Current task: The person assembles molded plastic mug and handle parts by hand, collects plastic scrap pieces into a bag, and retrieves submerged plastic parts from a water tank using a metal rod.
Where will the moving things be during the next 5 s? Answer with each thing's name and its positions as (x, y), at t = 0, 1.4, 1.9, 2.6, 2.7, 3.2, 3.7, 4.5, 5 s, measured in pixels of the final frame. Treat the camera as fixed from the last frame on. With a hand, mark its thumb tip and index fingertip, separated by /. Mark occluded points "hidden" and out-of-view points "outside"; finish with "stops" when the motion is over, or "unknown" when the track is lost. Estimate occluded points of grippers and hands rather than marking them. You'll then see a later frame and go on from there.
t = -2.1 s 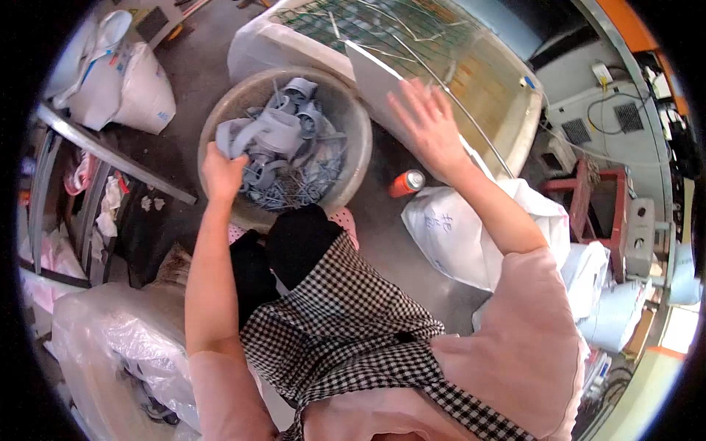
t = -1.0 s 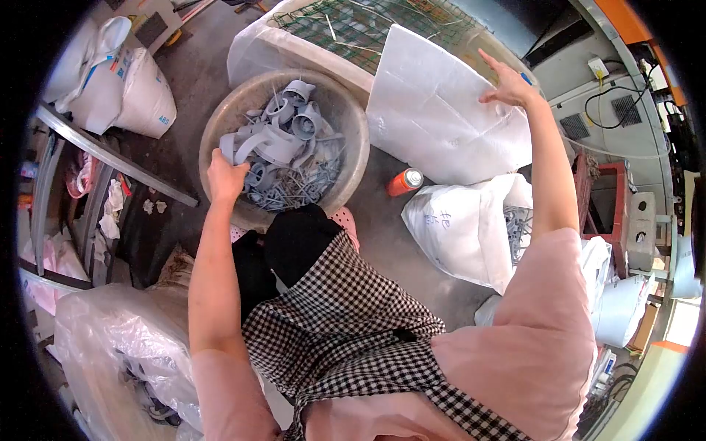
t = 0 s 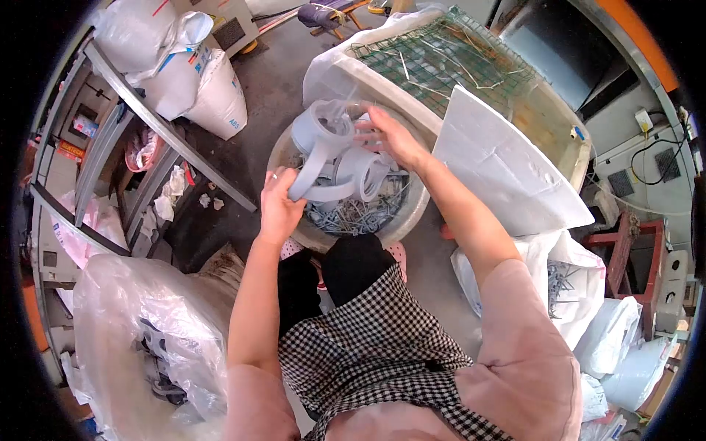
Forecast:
bunch of gray plastic mug handles: (336, 154) (103, 370) hidden hidden hidden hidden hidden hidden hidden
gray plastic mug handle with ring: hidden (328, 177) (319, 174) (321, 161) (326, 169) (316, 174) (307, 160) (310, 150) (323, 141)
left hand: (304, 195)/(296, 181) (104, 384)/(105, 399) (259, 192)/(254, 187) (297, 177)/(292, 172) (302, 182)/(296, 172) (298, 189)/(294, 186) (304, 169)/(295, 179) (303, 160)/(308, 179) (328, 169)/(315, 169)
right hand: (372, 107)/(362, 108) (338, 199)/(335, 190) (325, 165)/(330, 174) (334, 154)/(325, 147) (335, 160)/(325, 150) (374, 159)/(381, 143) (359, 156)/(378, 144) (351, 129)/(368, 138) (353, 131)/(360, 140)

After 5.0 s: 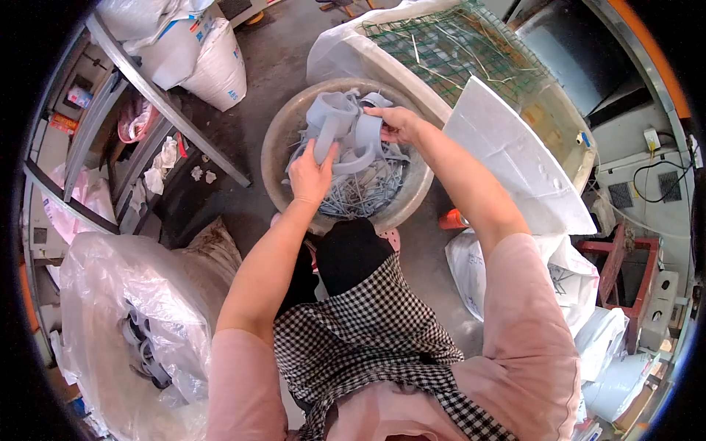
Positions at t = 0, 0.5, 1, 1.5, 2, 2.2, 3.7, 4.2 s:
gray plastic mug handle with ring: (330, 117) (326, 119) (332, 132) (296, 131) (205, 150) (106, 236) hidden hidden
gray plastic mug handle with ring: (365, 141) (365, 137) (363, 147) (325, 130) (219, 135) (112, 220) hidden hidden
gray plastic mug handle with ring: hidden hidden hidden hidden (366, 145) (382, 140) (345, 148) (341, 163)
left hand: (334, 147)/(319, 146) (313, 132)/(319, 145) (322, 140)/(316, 149) (281, 136)/(290, 152) (174, 183)/(196, 195) (102, 298)/(127, 297) (313, 149)/(310, 140) (316, 163)/(312, 157)
right hand: (362, 109)/(368, 119) (374, 133)/(375, 120) (372, 143)/(374, 133) (374, 157)/(368, 141) (363, 153)/(369, 140) (388, 139)/(384, 141) (354, 146)/(343, 137) (358, 148)/(348, 136)

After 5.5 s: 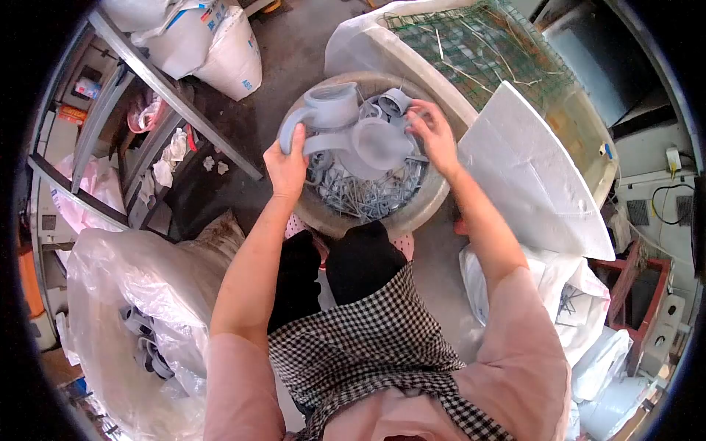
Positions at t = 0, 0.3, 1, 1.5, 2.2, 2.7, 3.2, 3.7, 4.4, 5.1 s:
gray plastic mug handle with ring: (322, 110) (344, 117) (339, 120) (176, 169) (127, 322) hidden hidden hidden hidden hidden
gray plastic mug handle with ring: (364, 146) (365, 160) (373, 150) (224, 190) hidden hidden hidden hidden hidden hidden
gray plastic mug handle with ring: (394, 101) (394, 101) (394, 101) (389, 99) (382, 120) (330, 150) (352, 152) (334, 140) (310, 126) (350, 121)
gray plastic mug handle with ring: hidden hidden hidden hidden hidden hidden hidden hidden (374, 159) (392, 154)
left hand: (303, 127)/(307, 137) (326, 133)/(320, 135) (329, 131)/(325, 142) (166, 217)/(154, 200) (104, 335)/(105, 350) (303, 153)/(299, 148) (326, 143)/(315, 156) (309, 147)/(304, 148) (310, 140)/(307, 149) (333, 135)/(329, 140)
right hand: (408, 117)/(411, 101) (381, 163)/(370, 139) (388, 149)/(379, 140) (391, 111)/(408, 92) (402, 139)/(407, 116) (376, 156)/(364, 132) (363, 152)/(360, 142) (371, 131)/(373, 126) (389, 147)/(387, 144) (403, 130)/(391, 135)

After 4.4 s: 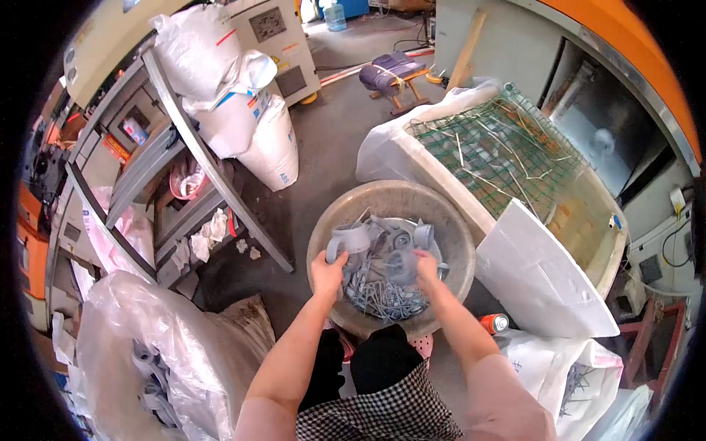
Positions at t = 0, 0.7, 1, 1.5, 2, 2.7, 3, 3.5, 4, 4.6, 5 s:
gray plastic mug handle with ring: (347, 240) (382, 241) (384, 237) (386, 245) (390, 247) (375, 238) (381, 243) (381, 238) (379, 244) (87, 309) (115, 349)
gray plastic mug handle with ring: (399, 266) (416, 268) (415, 271) (401, 281) (403, 281) (403, 267) (404, 272) (409, 265) (404, 263) (83, 330) (118, 370)
left hand: (345, 251)/(342, 259) (367, 252)/(363, 254) (368, 249)/(362, 256) (373, 254)/(361, 259) (375, 254)/(361, 261) (356, 243)/(352, 256) (365, 248)/(356, 259) (369, 248)/(366, 253) (381, 261)/(371, 258) (82, 351)/(92, 351) (97, 357)/(106, 358)
right hand: (413, 255)/(411, 252) (427, 245)/(416, 249) (422, 265)/(409, 254) (411, 280)/(406, 258) (413, 283)/(409, 261) (409, 276)/(418, 249) (415, 275)/(420, 252) (417, 262)/(414, 248) (420, 261)/(413, 254) (432, 269)/(433, 264) (420, 256)/(424, 265)

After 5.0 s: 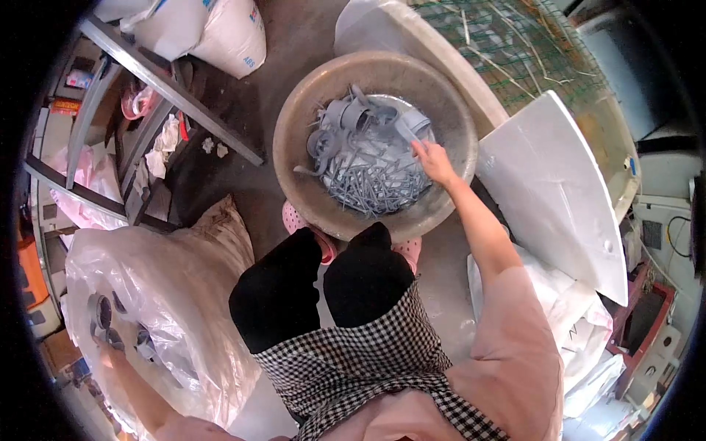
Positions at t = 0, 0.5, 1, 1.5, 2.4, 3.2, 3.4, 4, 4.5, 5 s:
gray plastic mug handle with ring: (101, 314) (102, 331) (109, 360) (107, 348) (109, 344) (95, 362) (94, 366) hidden hidden hidden
gray plastic mug handle with ring: (110, 334) (119, 351) (131, 387) (104, 332) hidden hidden hidden hidden hidden hidden
gray plastic mug handle with ring: (414, 128) (401, 137) (325, 138) (95, 320) (89, 346) (91, 353) (91, 352) (88, 337) (283, 204) (351, 173)
left hand: (90, 333)/(98, 328) (105, 356)/(111, 350) (120, 379)/(121, 369) (118, 346)/(117, 330) (113, 354)/(121, 337) (109, 387)/(123, 377) (109, 390)/(121, 381) (112, 361)/(119, 346) (258, 259)/(239, 247) (340, 198)/(316, 194)
right hand: (413, 141)/(416, 153) (426, 140)/(415, 155) (355, 141)/(349, 159) (119, 328)/(122, 319) (135, 371)/(115, 352) (146, 388)/(135, 361) (148, 387)/(137, 362) (161, 356)/(145, 332) (349, 140)/(325, 114) (375, 168)/(362, 136)

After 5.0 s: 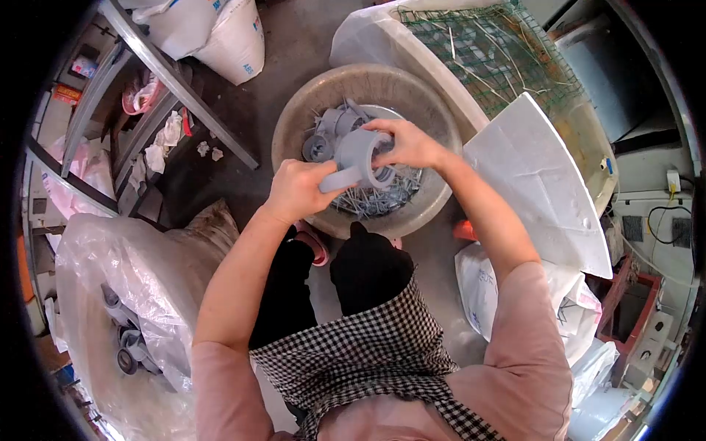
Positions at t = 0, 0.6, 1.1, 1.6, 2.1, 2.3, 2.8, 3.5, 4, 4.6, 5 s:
white foam board: (537, 185) (537, 185) (537, 185) (537, 185) (537, 185) (537, 185) (537, 185) (537, 185) (537, 185) (537, 185) (529, 220)
white woven sack of plastic scraps: (546, 298) (546, 298) (546, 298) (546, 298) (546, 298) (546, 298) (546, 298) (546, 328) (547, 342) (574, 350) (580, 316)
long metal rod: hidden hidden hidden hidden hidden hidden hidden (628, 296) (628, 296) (639, 276) (575, 192)
gray plastic mug handle with ring: (359, 160) (351, 173) (366, 169) (326, 131) hidden hidden hidden hidden hidden hidden hidden
left hand: (349, 182)/(327, 177) (348, 188)/(335, 179) (363, 182)/(350, 173) (316, 157)/(302, 150) (91, 355)/(99, 361) (87, 324)/(77, 325) (517, 358)/(552, 348) (529, 333)/(535, 334) (520, 343)/(527, 337) (574, 302)/(581, 294) (572, 233)/(584, 225)
right hand: (376, 159)/(365, 132) (360, 169)/(357, 155) (372, 165)/(373, 145) (421, 133)/(423, 123) (457, 223)/(458, 209) (498, 292)/(508, 270) (577, 362)/(584, 362) (566, 359)/(564, 357) (574, 359)/(584, 355) (592, 310)/(594, 303) (560, 276)/(564, 274)

